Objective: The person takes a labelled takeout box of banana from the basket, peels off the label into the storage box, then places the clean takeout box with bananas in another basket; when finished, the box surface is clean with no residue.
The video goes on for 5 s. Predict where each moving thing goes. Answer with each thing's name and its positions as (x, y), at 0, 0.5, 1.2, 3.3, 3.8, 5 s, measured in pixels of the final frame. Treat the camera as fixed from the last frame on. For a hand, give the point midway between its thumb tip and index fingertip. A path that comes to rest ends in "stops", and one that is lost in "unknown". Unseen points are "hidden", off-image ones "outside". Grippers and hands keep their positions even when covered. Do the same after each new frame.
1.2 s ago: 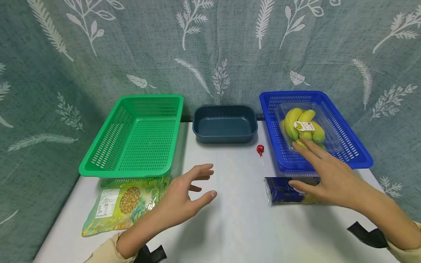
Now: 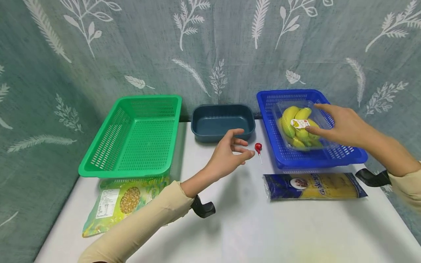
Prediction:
clear plastic box of bananas: (303, 126) (303, 126) (303, 126) hidden (308, 118) (293, 114)
white banana label sticker: (301, 123) (301, 123) (301, 123) hidden (303, 117) (290, 111)
left hand: (243, 141) (251, 136) (263, 137) (267, 141) (266, 141) (260, 135)
right hand: (303, 117) (305, 108) (302, 102) unknown

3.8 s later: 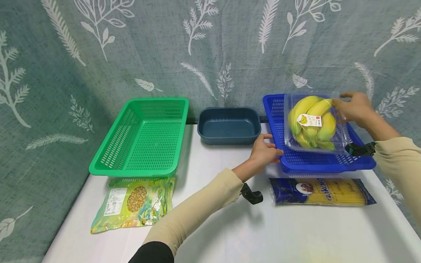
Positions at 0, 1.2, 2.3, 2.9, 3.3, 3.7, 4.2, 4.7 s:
clear plastic box of bananas: (315, 122) (299, 117) (273, 117) (260, 130) (246, 134) (232, 146) (228, 163) (226, 174)
white banana label sticker: (310, 121) (296, 114) (263, 114) (246, 124) (232, 123) (219, 135) (218, 151) (218, 163)
left hand: (272, 144) (265, 138) (232, 127) (215, 130) (199, 129) (188, 137) (189, 155) (193, 166)
right hand: (330, 96) (327, 96) (313, 104) (293, 118) (276, 133) (264, 147) (256, 161) (250, 171)

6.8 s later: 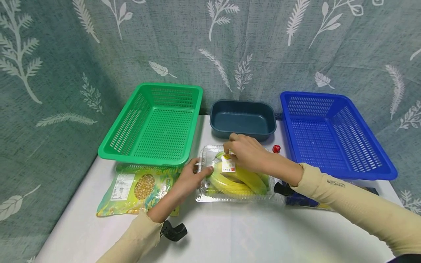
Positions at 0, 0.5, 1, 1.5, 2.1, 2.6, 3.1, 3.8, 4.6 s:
white banana label sticker: (229, 163) (229, 163) (237, 160) (254, 160) (269, 154) (274, 138) (270, 122) (260, 119) (255, 123)
left hand: (203, 162) (203, 162) (202, 162) (200, 160) (210, 153) (207, 111) (210, 104) (210, 110) (211, 114)
right hand: (224, 156) (225, 153) (232, 152) (249, 152) (265, 147) (271, 129) (265, 115) (255, 112) (249, 117)

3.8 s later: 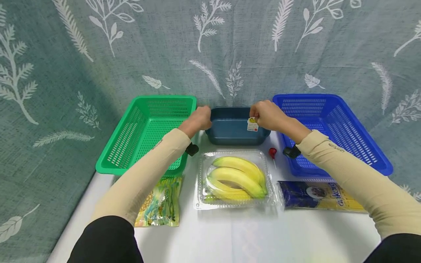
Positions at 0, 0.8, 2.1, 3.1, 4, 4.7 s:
white banana label sticker: (253, 124) (249, 127) (247, 131) stops
left hand: (205, 118) (206, 121) (208, 121) (207, 138) (206, 162) (203, 156)
right hand: (248, 117) (243, 122) (245, 115) (256, 137) (261, 166) (262, 176)

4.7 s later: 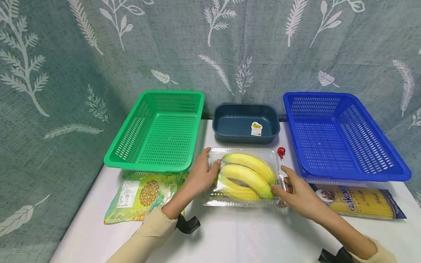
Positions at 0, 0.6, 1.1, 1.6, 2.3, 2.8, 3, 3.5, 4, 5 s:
clear plastic box of bananas: (244, 176) (254, 172) (251, 154) (230, 143) (187, 113) (168, 107) (160, 108) (155, 113) (155, 122) (166, 131)
left hand: (209, 153) (214, 150) (201, 138) (180, 138) (141, 120) (125, 120) (122, 121) (120, 127) (125, 131) (136, 135)
right hand: (270, 175) (285, 168) (286, 150) (271, 130) (224, 87) (198, 77) (191, 78) (177, 83) (170, 93) (171, 108)

